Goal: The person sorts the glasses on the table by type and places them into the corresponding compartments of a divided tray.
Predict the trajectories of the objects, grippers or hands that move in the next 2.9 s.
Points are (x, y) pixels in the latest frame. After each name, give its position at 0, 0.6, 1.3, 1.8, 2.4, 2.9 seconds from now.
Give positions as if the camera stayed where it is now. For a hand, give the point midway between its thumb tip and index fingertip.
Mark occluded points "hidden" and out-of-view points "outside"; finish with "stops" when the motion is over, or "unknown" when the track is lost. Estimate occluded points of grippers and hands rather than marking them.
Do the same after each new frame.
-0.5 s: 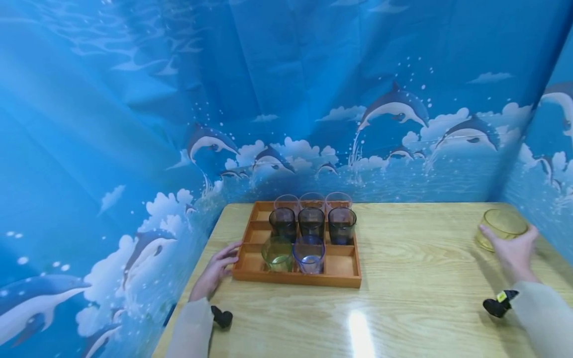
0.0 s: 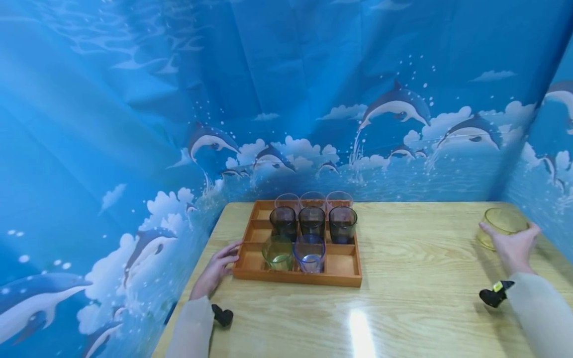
yellow transparent glass: (500, 228) (473, 225) (432, 228) (404, 233) (376, 240) (358, 245)
right hand: (509, 221) (479, 221) (437, 224) (409, 230) (379, 237) (361, 244)

